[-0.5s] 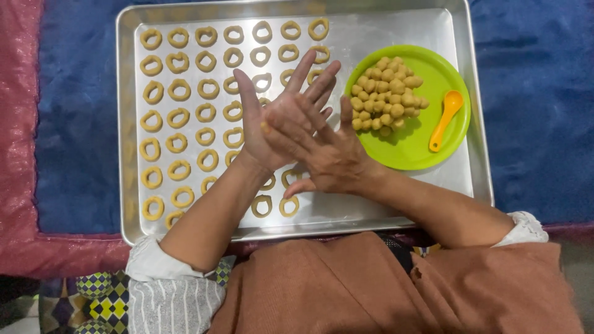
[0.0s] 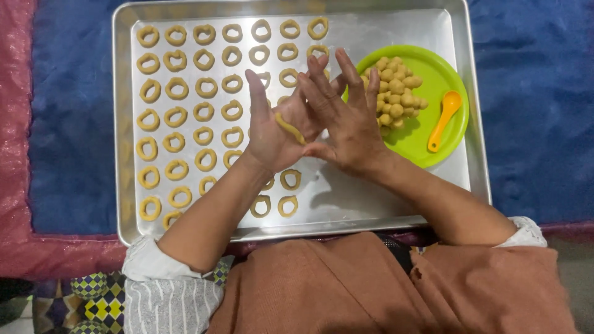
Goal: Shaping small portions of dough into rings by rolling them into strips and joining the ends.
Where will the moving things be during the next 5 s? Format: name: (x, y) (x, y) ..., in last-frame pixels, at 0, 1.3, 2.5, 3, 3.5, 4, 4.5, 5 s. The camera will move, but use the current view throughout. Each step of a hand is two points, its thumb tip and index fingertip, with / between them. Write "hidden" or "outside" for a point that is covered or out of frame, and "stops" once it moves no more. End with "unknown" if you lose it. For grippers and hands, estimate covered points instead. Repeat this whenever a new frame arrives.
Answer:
yellow dough piece: (290, 128) (303, 88) (317, 98) stops
left hand: (247, 75)/(328, 60) (280, 72)/(285, 65) (314, 96)/(313, 86) (309, 99)/(307, 88) (304, 94)/(314, 93) (305, 97)/(312, 101) (286, 77)/(306, 65) (301, 76)/(305, 50)
right hand: (293, 153)/(297, 82) (330, 104)/(332, 85) (322, 92)/(322, 85) (326, 96)/(327, 94) (318, 93)/(322, 92) (322, 93)/(323, 87) (355, 112)/(353, 103) (363, 92)/(364, 90)

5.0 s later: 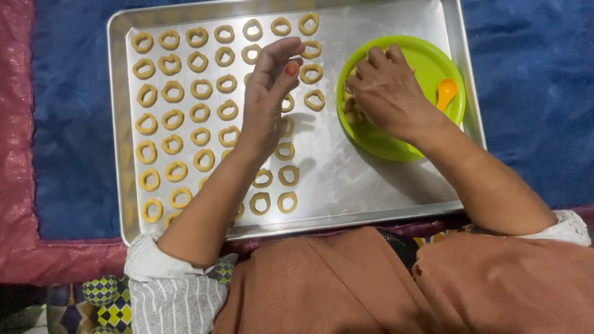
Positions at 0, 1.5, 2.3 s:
yellow dough piece: hidden (280, 116) (274, 126)
left hand: (295, 72)/(299, 46) (221, 72)/(292, 43) (224, 72)/(299, 46)
right hand: (360, 87)/(360, 85) (285, 180)/(273, 115) (287, 188)/(269, 128)

